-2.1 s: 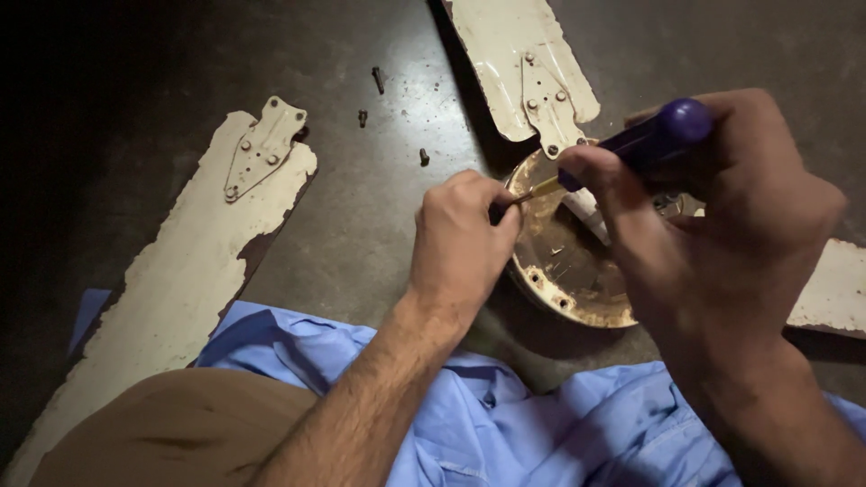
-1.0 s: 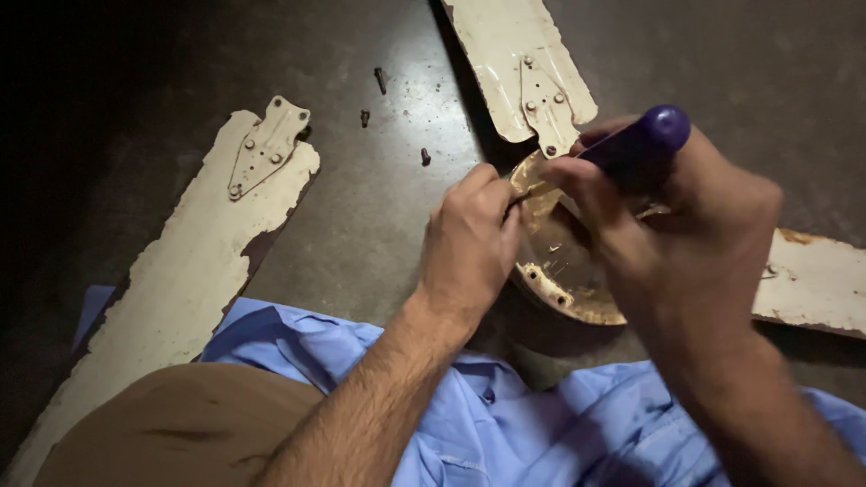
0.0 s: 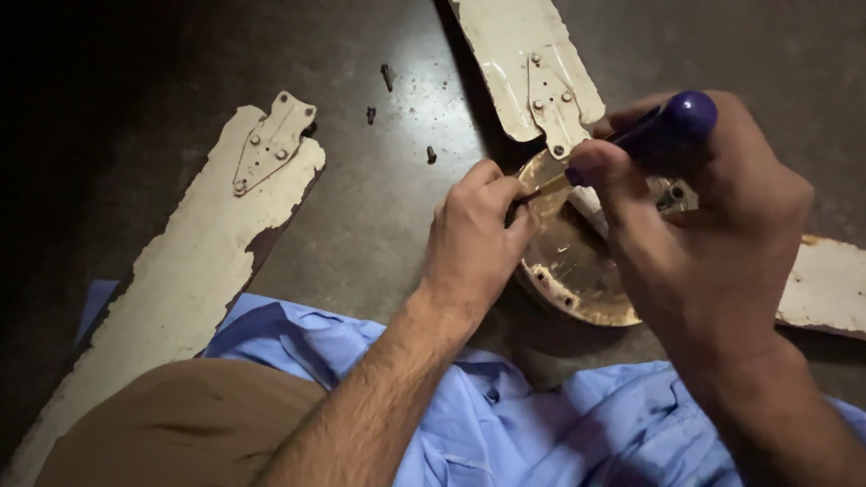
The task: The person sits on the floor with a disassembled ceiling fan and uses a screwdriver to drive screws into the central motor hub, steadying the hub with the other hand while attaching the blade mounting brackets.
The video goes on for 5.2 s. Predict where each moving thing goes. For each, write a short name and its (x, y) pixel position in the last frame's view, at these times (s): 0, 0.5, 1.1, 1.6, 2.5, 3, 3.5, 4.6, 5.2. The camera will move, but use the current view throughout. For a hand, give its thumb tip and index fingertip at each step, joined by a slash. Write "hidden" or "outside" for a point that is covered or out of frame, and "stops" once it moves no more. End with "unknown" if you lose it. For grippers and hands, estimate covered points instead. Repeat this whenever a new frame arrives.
blue-handled screwdriver: (631, 143) (579, 149) (623, 141) (621, 142) (625, 132) (643, 139) (602, 137) (632, 125) (635, 136)
right hand: (584, 150)/(630, 125) (583, 163)/(613, 128) (599, 150)/(671, 124) (601, 164)/(672, 127) (610, 143)/(629, 94) (594, 145)/(677, 138) (611, 148)/(658, 89) (603, 146)/(646, 64) (600, 142)/(665, 124)

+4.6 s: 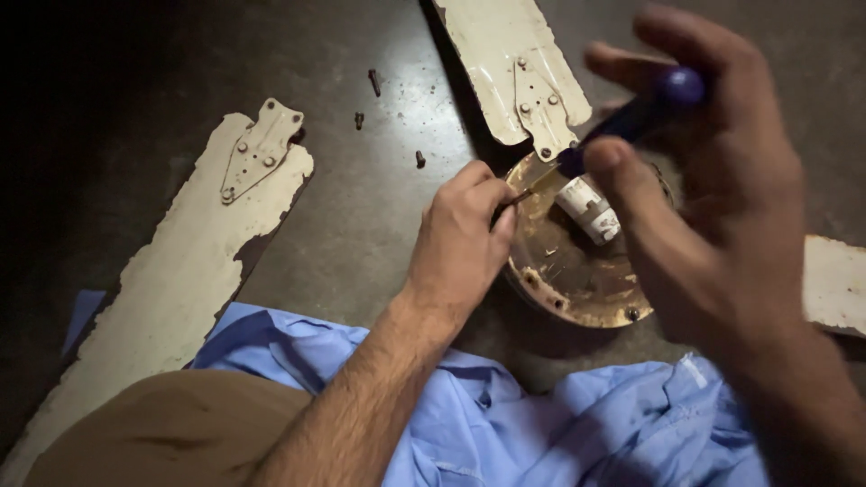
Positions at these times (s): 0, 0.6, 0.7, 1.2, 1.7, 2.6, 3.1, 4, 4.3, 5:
blue-handled screwdriver: (620, 127) (624, 137) (622, 141) (613, 142) (615, 148) (627, 137) (627, 145) (641, 134) (635, 135) (625, 135)
left hand: (513, 212)/(511, 197) (510, 204)/(509, 189) (512, 207)/(511, 191) (514, 212)/(515, 195) (513, 211)/(515, 195) (514, 212)/(514, 194) (517, 207)/(515, 191) (514, 228)/(511, 187) (514, 217)/(513, 187) (515, 189)/(516, 175)
right hand: (591, 148)/(632, 65) (590, 144)/(654, 125) (589, 147)/(658, 120) (579, 151)/(647, 114) (581, 172)/(593, 139) (624, 158)/(634, 98) (638, 171)/(638, 107) (644, 160)/(644, 118) (638, 153)/(643, 116) (604, 135)/(646, 130)

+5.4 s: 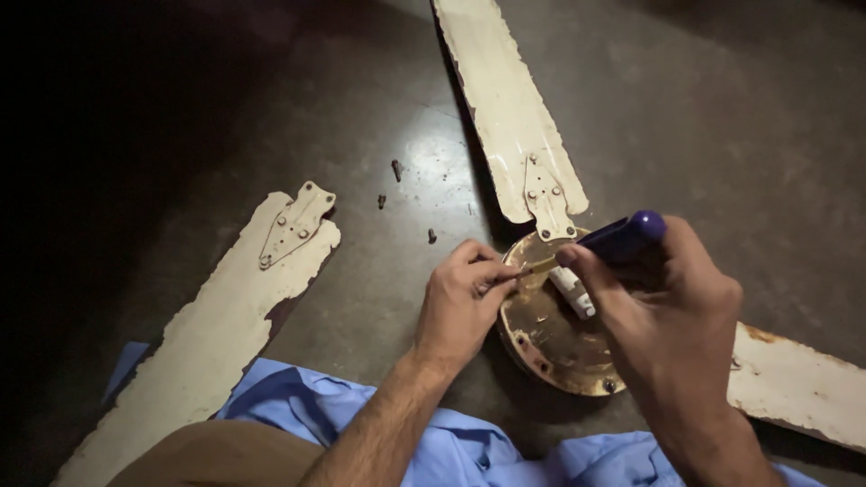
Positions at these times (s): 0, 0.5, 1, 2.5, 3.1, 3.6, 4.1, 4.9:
blue-handled screwdriver: (595, 243) (599, 249) (576, 271) (620, 248) (821, 192) outside outside (657, 214)
left hand: (513, 283)/(516, 267) (511, 281)/(515, 268) (516, 283)/(512, 267) (514, 281)/(511, 272) (500, 270)/(505, 265) (491, 260)/(484, 253) (483, 245)/(475, 243) (513, 266)/(510, 247)
right hand: (573, 251)/(612, 245) (578, 257)/(607, 214) (538, 272)/(579, 250) (603, 247)/(609, 225) (854, 156)/(848, 156) outside outside (661, 200)/(660, 193)

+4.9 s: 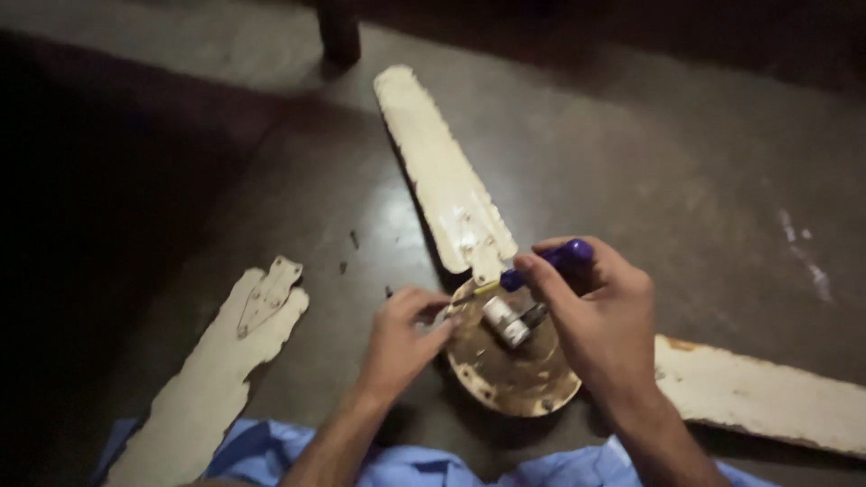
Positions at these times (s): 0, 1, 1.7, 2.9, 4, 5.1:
blue-handled screwdriver: (530, 272) (511, 277) (510, 276) (519, 270) stops
left hand: (451, 324)/(446, 307) (450, 316)/(449, 306) (437, 324)/(446, 314) (436, 306)/(439, 301) (442, 310)/(442, 305) (436, 317)/(434, 310)
right hand: (528, 261)/(532, 254) (497, 272)/(512, 264) (500, 261)/(514, 260) (497, 254)/(519, 251) (497, 250)/(519, 253) (504, 255)/(521, 251)

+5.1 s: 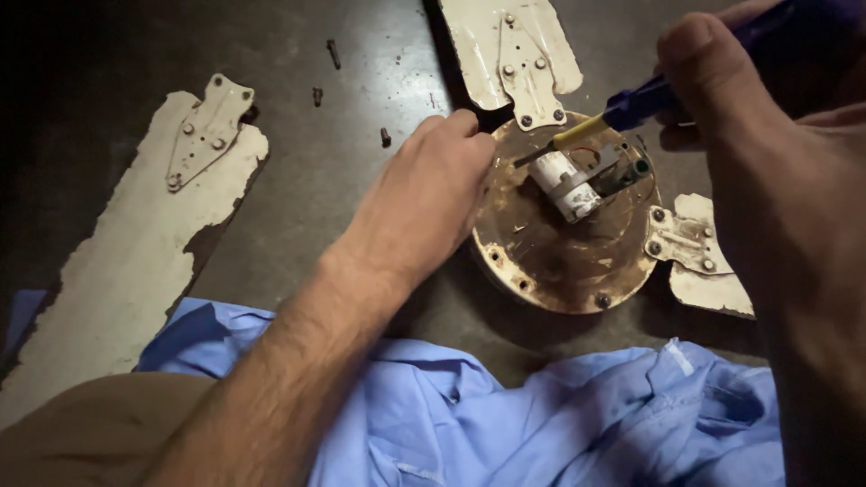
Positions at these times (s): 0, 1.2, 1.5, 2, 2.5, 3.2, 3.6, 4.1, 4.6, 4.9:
blue-handled screwdriver: (683, 84) (669, 60) (704, 65) (648, 93) (652, 90) (644, 86) (649, 82) (645, 85) (699, 66) (681, 73)
left hand: (480, 184)/(479, 171) (493, 163)/(487, 142) (493, 179)/(487, 160) (493, 178)/(483, 163) (493, 182)/(483, 168) (497, 181)/(490, 168) (494, 182)/(488, 168) (488, 180)/(483, 162) (492, 177)/(483, 168) (488, 180)/(490, 166)
right hand: (685, 49)/(687, 58) (628, 74)/(661, 40) (658, 62)/(702, 42) (602, 101)/(641, 90) (602, 98)/(644, 84) (597, 92)/(638, 80) (606, 89)/(633, 75) (596, 91)/(629, 90) (658, 58)/(691, 57) (639, 77)/(673, 76)

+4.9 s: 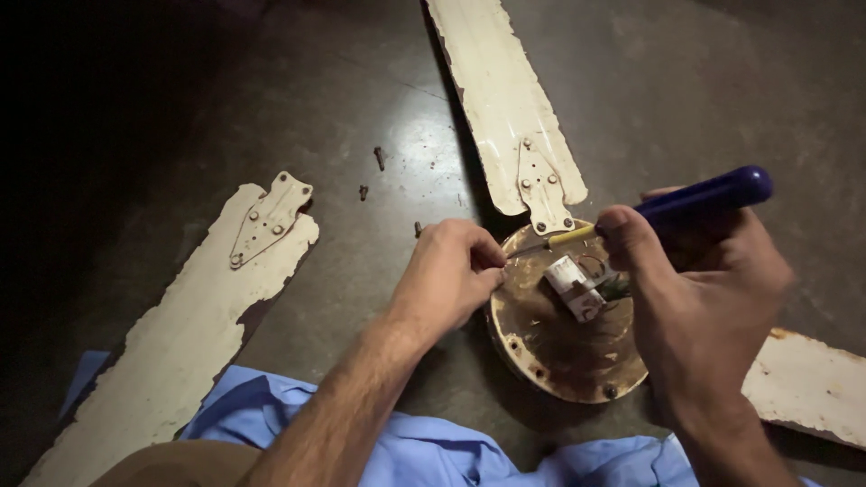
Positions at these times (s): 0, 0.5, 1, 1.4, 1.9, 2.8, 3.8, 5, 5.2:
blue-handled screwdriver: (649, 215) (654, 213) (669, 205) (683, 198) (736, 170) (398, 123) (764, 187) (659, 219) (651, 220)
long dark screw: (380, 158) (380, 158) (380, 158) (380, 158) (380, 158) (378, 150) (727, 194) hidden hidden
dark metal screw: (506, 265) (500, 262) (493, 260) (488, 258) (488, 258) (488, 258) (488, 258) hidden hidden
left hand: (498, 272)/(500, 260) (503, 301)/(509, 294) (497, 269)/(505, 259) (483, 244)/(482, 234) (393, 208)/(393, 225) (377, 196)/(385, 216) (448, 271)/(435, 273) (615, 214)/(611, 201) (611, 235)/(620, 225)
right hand: (618, 216)/(644, 214) (622, 205)/(651, 205) (645, 198)/(672, 200) (659, 190)/(682, 185) (754, 149)/(758, 147) (382, 141)/(409, 129) (722, 189)/(713, 181) (657, 231)/(648, 221) (655, 236)/(650, 224)

